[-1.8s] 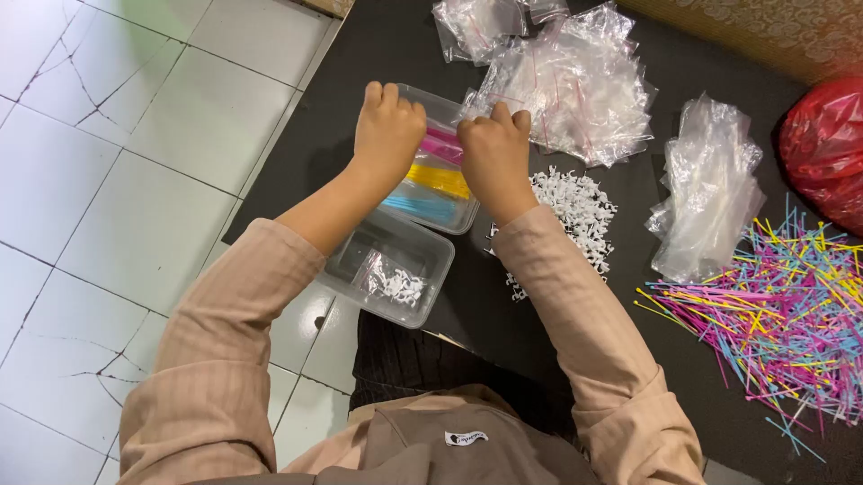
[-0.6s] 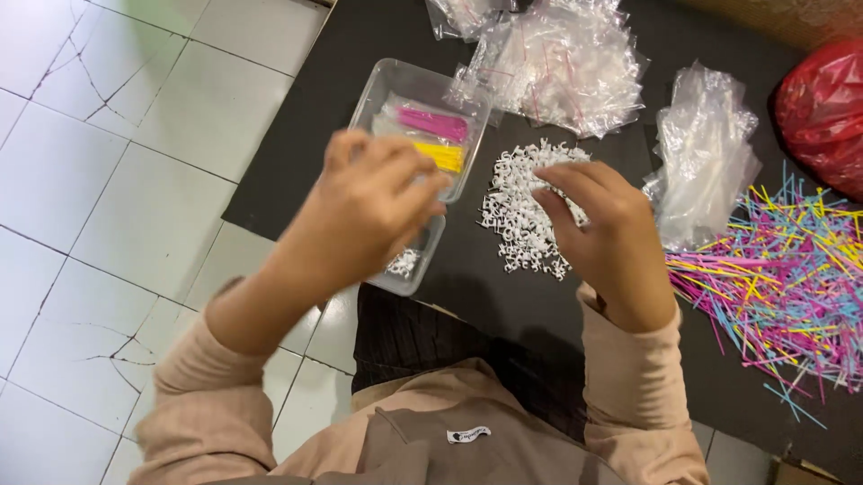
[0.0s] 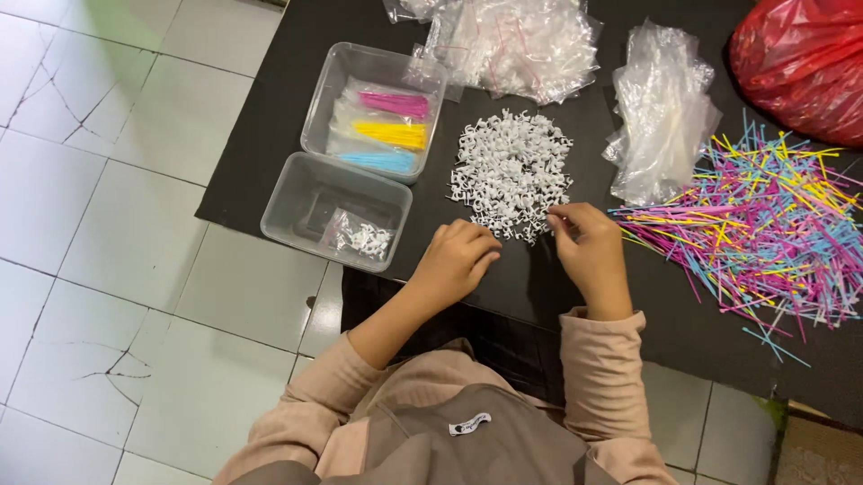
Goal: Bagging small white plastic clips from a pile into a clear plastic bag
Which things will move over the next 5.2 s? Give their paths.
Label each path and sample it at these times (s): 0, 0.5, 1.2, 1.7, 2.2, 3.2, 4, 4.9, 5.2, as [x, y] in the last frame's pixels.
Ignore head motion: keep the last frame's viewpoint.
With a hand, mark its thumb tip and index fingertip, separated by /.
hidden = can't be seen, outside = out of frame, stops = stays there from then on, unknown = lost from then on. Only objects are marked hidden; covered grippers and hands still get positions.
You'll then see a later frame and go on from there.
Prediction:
left hand: [497, 257]/[497, 247] [515, 241]/[515, 204] [516, 235]/[511, 209] [520, 224]/[521, 198] [508, 265]/[507, 263] [485, 258]/[471, 224] [500, 239]/[502, 220] [487, 214]/[490, 199] [489, 239]/[490, 221]
right hand: [550, 219]/[547, 214] [531, 207]/[531, 196] [529, 203]/[530, 203] [532, 201]/[529, 201] [515, 265]/[511, 265] [544, 257]/[570, 224] [504, 240]/[508, 222] [543, 206]/[542, 189] [515, 243]/[520, 220]

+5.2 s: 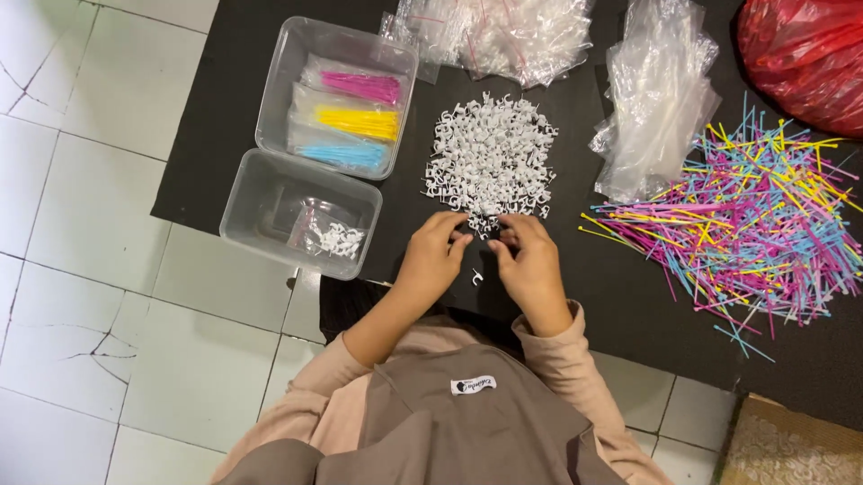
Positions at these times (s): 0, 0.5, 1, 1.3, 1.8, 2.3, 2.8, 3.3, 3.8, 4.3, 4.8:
small bunch of white plastic clips: hidden hidden hidden hidden hidden hidden hidden [479, 281] [491, 277] [503, 273] [503, 273]
left hand: [466, 237]/[468, 218] [476, 228]/[481, 217] [480, 180]/[500, 169] [486, 219]/[484, 214] [479, 231]/[494, 229] [464, 205]/[471, 199] [487, 225]/[492, 212] [474, 293]/[478, 273] [482, 284]/[490, 281] [503, 272]/[505, 261] [512, 231]/[516, 215]
right hand: [493, 242]/[499, 218] [481, 236]/[484, 217] [510, 193]/[509, 175] [514, 187]/[513, 175] [521, 191]/[517, 183] [479, 214]/[485, 202] [492, 218]/[494, 216] [490, 282]/[484, 279] [499, 287]/[493, 275] [530, 261]/[525, 246] [529, 221]/[527, 214]

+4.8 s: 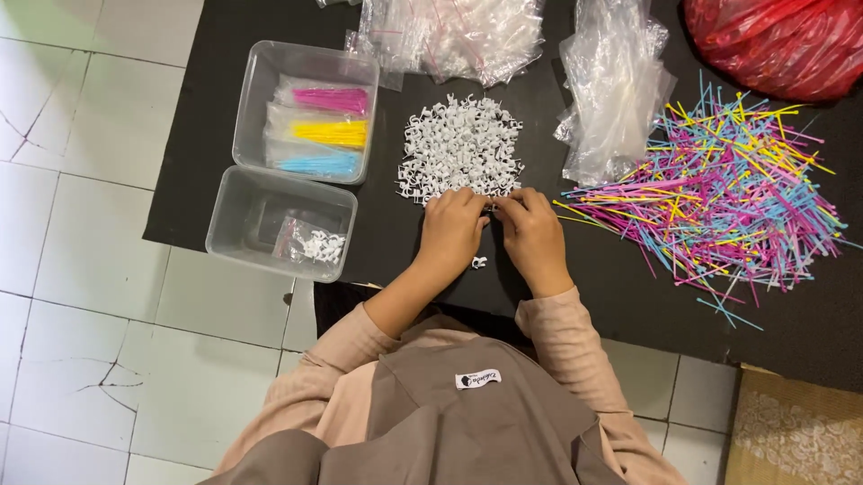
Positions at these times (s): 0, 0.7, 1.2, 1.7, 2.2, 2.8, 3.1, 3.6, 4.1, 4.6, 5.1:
left hand: [485, 222]/[486, 206] [474, 271]/[476, 265] [475, 271]/[481, 258] [494, 241]/[494, 224] [493, 214]/[488, 209] [498, 241]/[493, 239] [488, 273]/[486, 269] [482, 255]/[480, 252] [495, 217]/[491, 205] [497, 219]/[495, 202] [499, 240]/[498, 232]
right hand: [499, 211]/[496, 204] [489, 259]/[484, 258] [485, 274]/[485, 256] [513, 234]/[509, 226] [507, 213]/[501, 204] [507, 236]/[507, 224] [500, 265]/[498, 260] [516, 247]/[512, 237] [509, 202]/[504, 196] [502, 208]/[508, 208] [500, 233]/[505, 225]

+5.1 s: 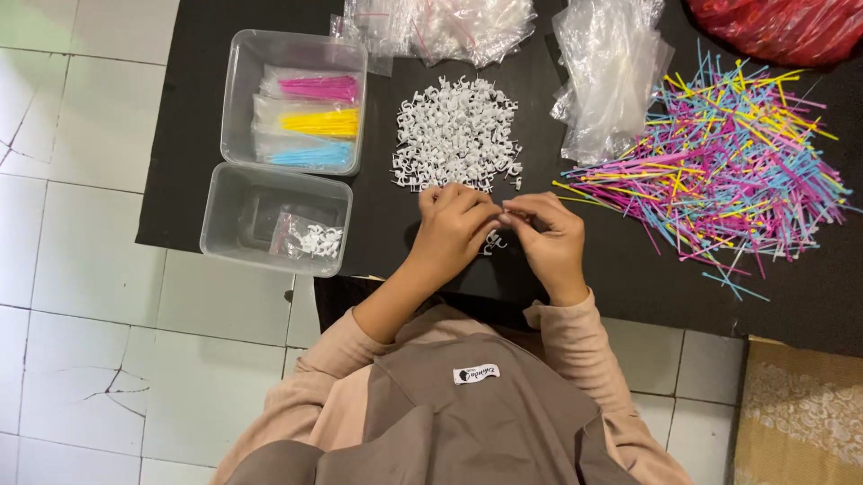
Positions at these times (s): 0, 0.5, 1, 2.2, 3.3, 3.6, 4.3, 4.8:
left hand: [499, 222]/[498, 214] [487, 261]/[486, 248] [483, 257]/[487, 231] [505, 219]/[504, 203] [494, 210]/[495, 204] [466, 242]/[467, 238] [476, 215]/[477, 210] [485, 189]/[486, 183]
right hand: [500, 215]/[505, 206] [499, 248]/[497, 242] [495, 262]/[501, 229] [527, 208]/[525, 191] [503, 208]/[497, 207] [475, 237]/[474, 237] [505, 202]/[507, 198] [511, 180]/[514, 177]

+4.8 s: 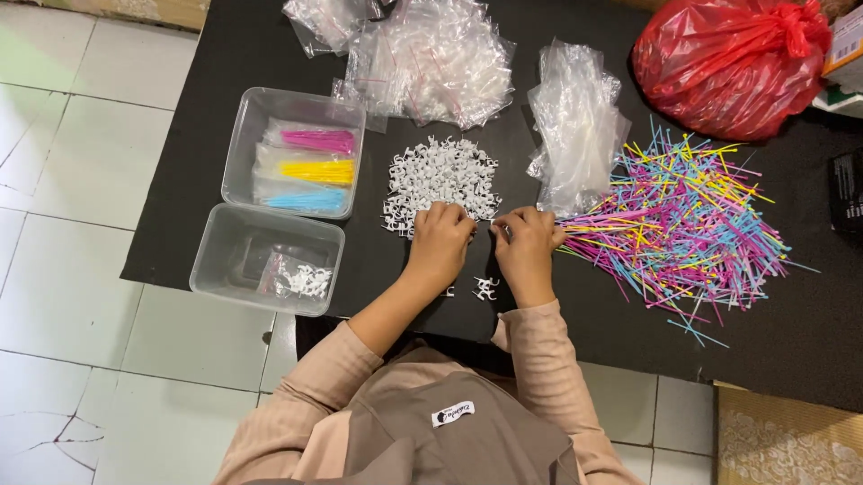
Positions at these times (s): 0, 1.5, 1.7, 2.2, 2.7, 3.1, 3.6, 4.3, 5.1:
small bunch of white plastic clips: [485, 288] [447, 294] [449, 292] [449, 292] [449, 292] [449, 292] [453, 290] [445, 297] [445, 297]
left hand: [469, 238]/[470, 232] [434, 302]/[434, 288] [435, 296]/[435, 284] [449, 251]/[447, 243] [446, 251]/[446, 247] [445, 250]/[445, 248] [449, 296]/[451, 286] [439, 312]/[442, 309] [442, 280]/[440, 268]
right hand: [493, 231]/[495, 228] [450, 291]/[450, 294] [456, 286]/[451, 286] [464, 243]/[466, 232] [461, 239]/[466, 237] [463, 239]/[466, 230] [452, 297]/[454, 290] [449, 308]/[452, 309] [466, 269]/[465, 264]

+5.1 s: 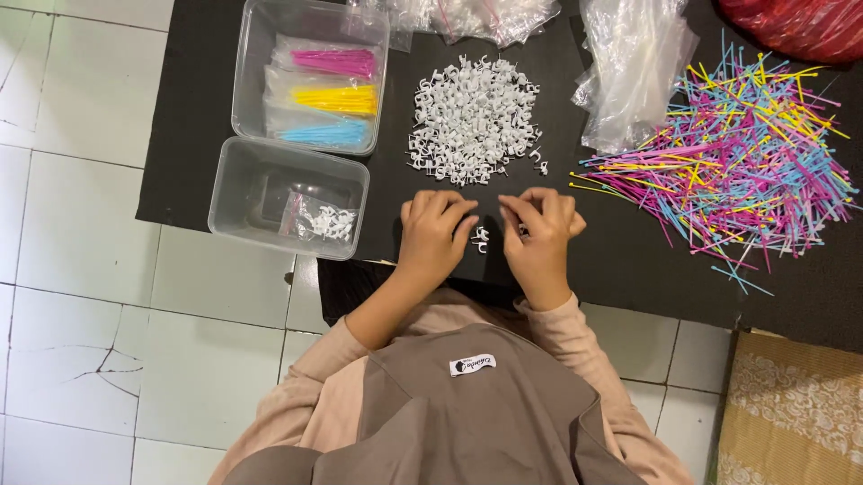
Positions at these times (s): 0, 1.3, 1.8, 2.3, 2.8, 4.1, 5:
small bunch of white plastic clips: [480, 240] [480, 240] [482, 239] [488, 239] [490, 236] [489, 236] [518, 236]
left hand: [475, 221]/[474, 207] [481, 196]/[484, 194] [481, 253]/[480, 240] [487, 254]/[489, 228] [483, 222]/[484, 208] [472, 244]/[474, 220] [506, 246]/[513, 223]
right hand: [503, 208]/[503, 203] [499, 191]/[494, 190] [493, 235]/[491, 236] [491, 210]/[491, 206] [497, 179]/[491, 175] [495, 232]/[495, 226] [516, 249]/[522, 221]

